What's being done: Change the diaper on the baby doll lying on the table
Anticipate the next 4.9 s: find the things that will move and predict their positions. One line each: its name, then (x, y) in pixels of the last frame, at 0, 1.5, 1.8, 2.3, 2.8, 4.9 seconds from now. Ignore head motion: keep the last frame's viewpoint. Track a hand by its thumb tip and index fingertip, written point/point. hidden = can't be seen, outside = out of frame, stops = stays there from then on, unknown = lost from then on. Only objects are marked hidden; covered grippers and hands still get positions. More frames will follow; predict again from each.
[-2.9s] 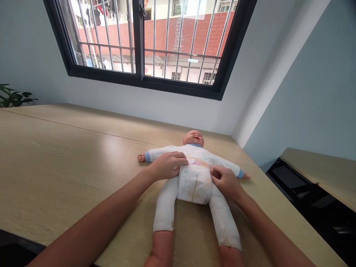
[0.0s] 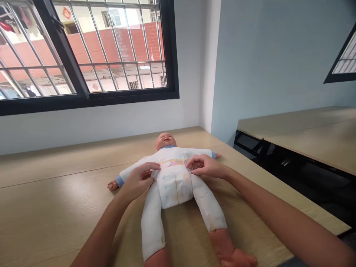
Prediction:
white patterned diaper: (175, 183) (175, 182) (175, 182) (176, 182) (177, 182) (183, 184)
left hand: (152, 180)/(161, 170) (154, 175)/(157, 173) (149, 182)/(155, 173) (156, 179)/(156, 174) (155, 173)/(157, 175) unknown
right hand: (192, 174)/(188, 170) (184, 168)/(195, 170) (186, 171)/(195, 172) (185, 169)/(194, 172) (186, 169)/(194, 172) (184, 165)/(185, 166)

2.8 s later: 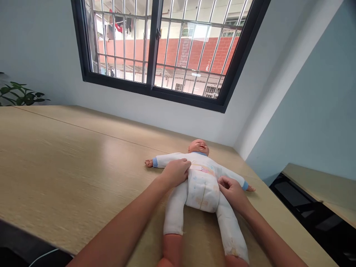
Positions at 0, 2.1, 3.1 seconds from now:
white patterned diaper: (202, 189) (207, 195) (206, 199)
right hand: (215, 182)/(221, 190) (215, 178)/(214, 179) (221, 174)/(222, 180)

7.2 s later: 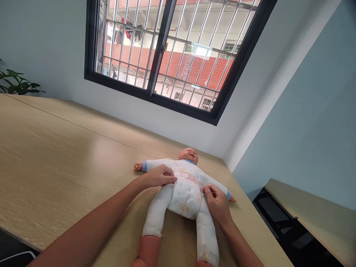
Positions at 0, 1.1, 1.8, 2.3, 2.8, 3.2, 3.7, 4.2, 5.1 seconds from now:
left hand: (177, 179)/(170, 184) (178, 191)/(166, 188) (175, 190)/(168, 189) (173, 186)/(172, 188) (177, 190)/(179, 185) (177, 185)/(176, 185) (178, 178)/(176, 179) (179, 180)/(178, 182) (178, 169)/(174, 172)
right hand: (205, 186)/(203, 193) (196, 200)/(200, 193) (199, 203)/(202, 196) (203, 205)/(202, 196) (203, 205)/(202, 196) (202, 205)/(202, 197) (203, 205)/(201, 197) (202, 205)/(201, 197) (203, 194)/(204, 194)

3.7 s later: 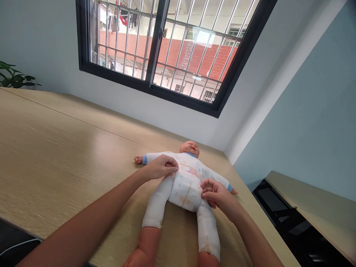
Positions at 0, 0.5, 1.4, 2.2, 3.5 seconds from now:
left hand: (178, 170)/(177, 172) (179, 173)/(179, 174) (178, 161)/(175, 165) (163, 158)/(163, 158) (176, 164)/(177, 165)
right hand: (203, 196)/(202, 188) (203, 196)/(202, 188) (203, 186)/(205, 185) (216, 178)/(218, 185) (205, 176)/(204, 176)

